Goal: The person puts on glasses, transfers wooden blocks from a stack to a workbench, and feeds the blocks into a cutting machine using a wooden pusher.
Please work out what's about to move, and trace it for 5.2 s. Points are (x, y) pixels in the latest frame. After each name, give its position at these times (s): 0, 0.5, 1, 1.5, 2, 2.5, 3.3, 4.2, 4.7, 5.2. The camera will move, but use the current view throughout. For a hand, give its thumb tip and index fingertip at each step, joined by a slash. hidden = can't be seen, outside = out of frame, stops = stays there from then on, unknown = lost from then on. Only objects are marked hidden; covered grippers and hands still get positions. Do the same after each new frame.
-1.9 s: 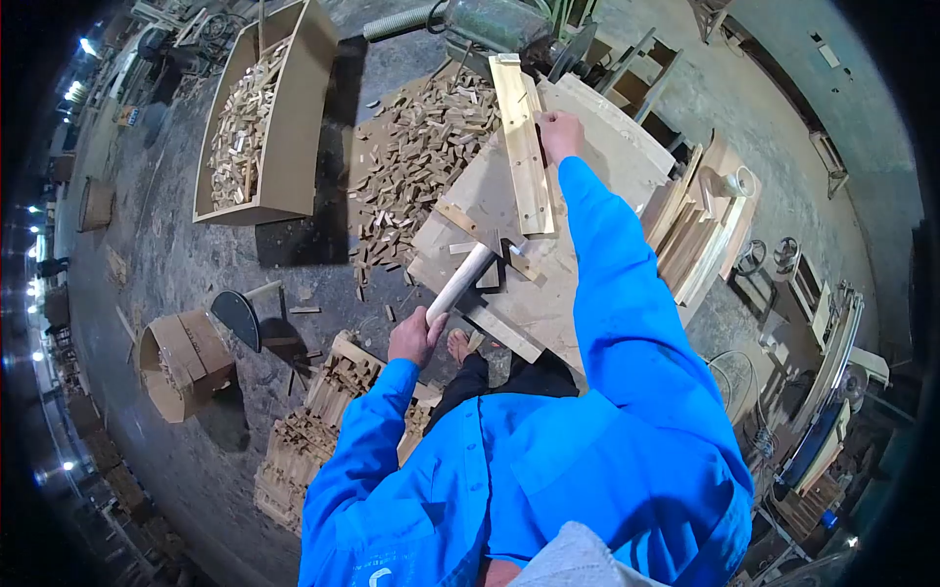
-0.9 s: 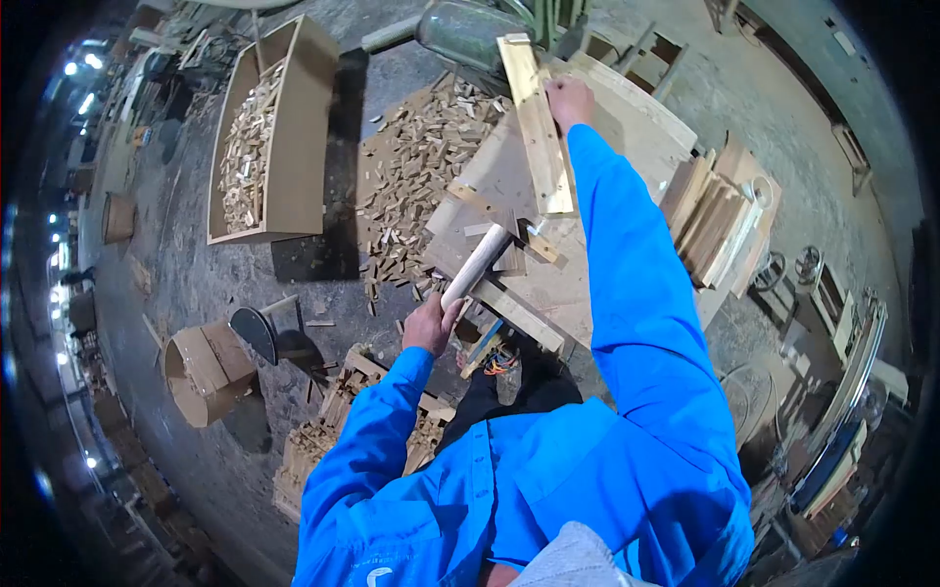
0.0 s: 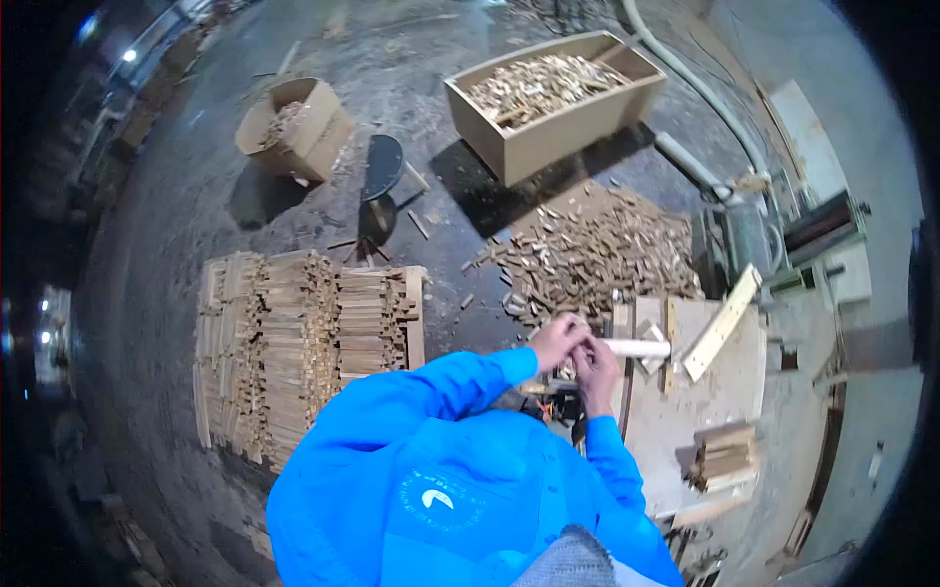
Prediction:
pale wooden pusher handle: (629, 348) (629, 348) (629, 348) (638, 363) (637, 357) (637, 355) (657, 352) (652, 353) (647, 350) (644, 350)
short wooden block: hidden hidden hidden (735, 446) (726, 382) (729, 328) (744, 326) (744, 333) (742, 313) (744, 310)
left hand: (585, 330)/(582, 327) (447, 309)/(449, 320) (524, 233)/(529, 230) (598, 360)/(589, 345) (596, 358)/(579, 343) (590, 358)/(575, 345) (612, 358)/(596, 344) (612, 357)/(594, 343) (603, 356)/(587, 343) (601, 357)/(585, 344)
right hand: (580, 349)/(590, 335) (588, 388)/(619, 377) (605, 399)/(635, 394) (709, 443)/(716, 449) (709, 398)/(717, 399) (716, 339)/(719, 344) (733, 335)/(733, 339) (733, 347)/(737, 347) (733, 328)/(733, 327) (734, 325)/(735, 324)

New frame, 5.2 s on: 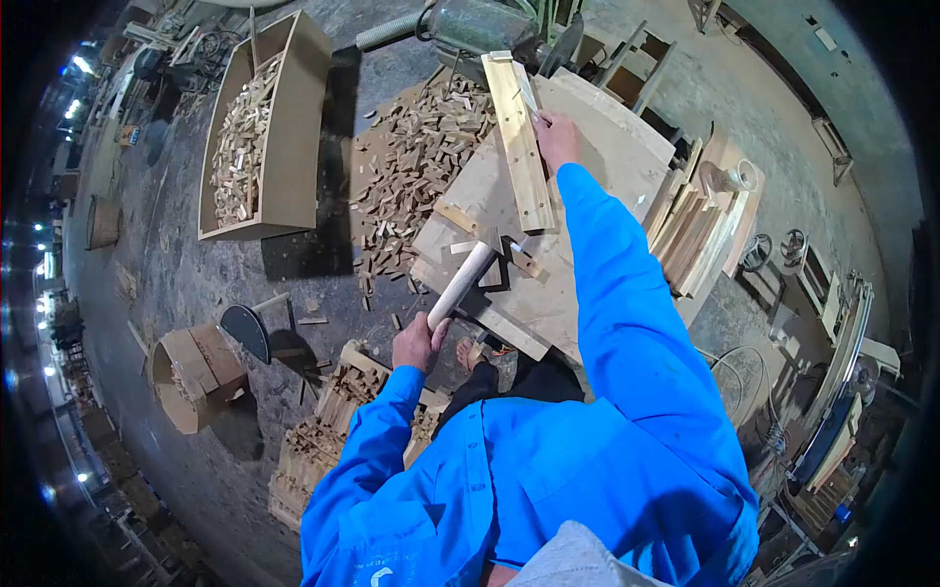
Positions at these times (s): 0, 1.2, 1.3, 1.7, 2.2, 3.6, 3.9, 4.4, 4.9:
pale wooden pusher handle: (460, 285) (459, 284) (458, 284) (459, 285) (461, 285) (434, 319) (417, 346) stops
short wooden block: (527, 94) (541, 118) (536, 116) (527, 94) (529, 95) hidden hidden hidden hidden
left hand: (447, 322)/(426, 327) (447, 322)/(429, 322) (447, 323)/(428, 325) (447, 323)/(427, 326) (447, 321)/(428, 325) (424, 336)/(410, 320) (366, 367)/(370, 356) (302, 354)/(309, 354) (363, 334)/(357, 322)
right hand: (535, 119)/(538, 114) (539, 132)/(548, 129) (539, 130)/(546, 128) (532, 109)/(536, 108) (530, 102)/(534, 105) (436, 312)/(440, 295) (397, 384)/(390, 363) (475, 351)/(485, 318) (512, 338)/(533, 308)

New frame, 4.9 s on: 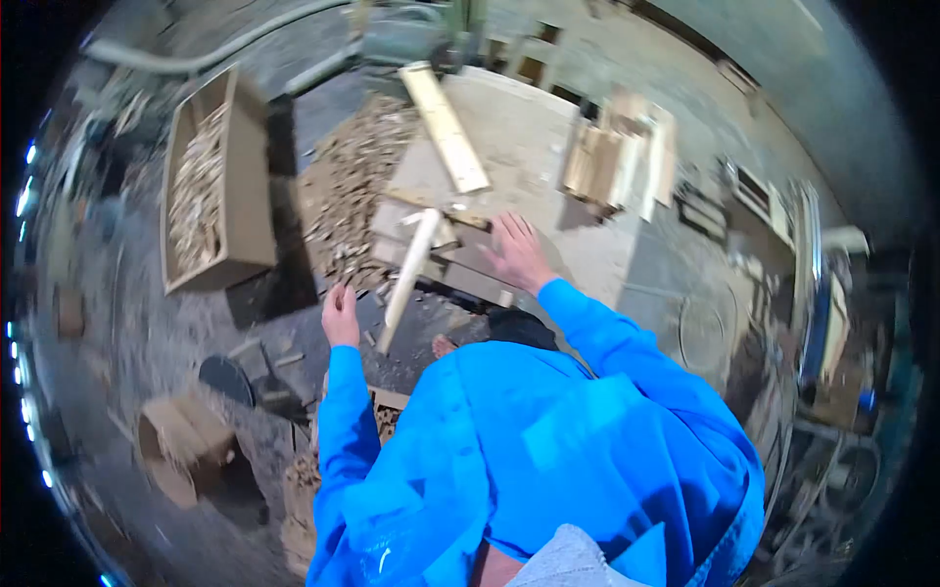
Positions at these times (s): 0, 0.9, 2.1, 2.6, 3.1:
pale wooden pusher handle: (408, 279) (421, 247) (429, 223) (443, 190) (434, 212)
short wooden block: hidden (521, 139) (459, 89) (473, 69) (475, 86)
left hand: (350, 287)/(342, 282) (418, 271)/(403, 281) (428, 246)/(412, 259) (441, 212)/(425, 226) (433, 236)/(415, 249)
right hand: (488, 248)/(499, 217) (530, 166)/(534, 152) (461, 108)/(470, 103) (473, 85)/(481, 82) (482, 102)/(486, 99)

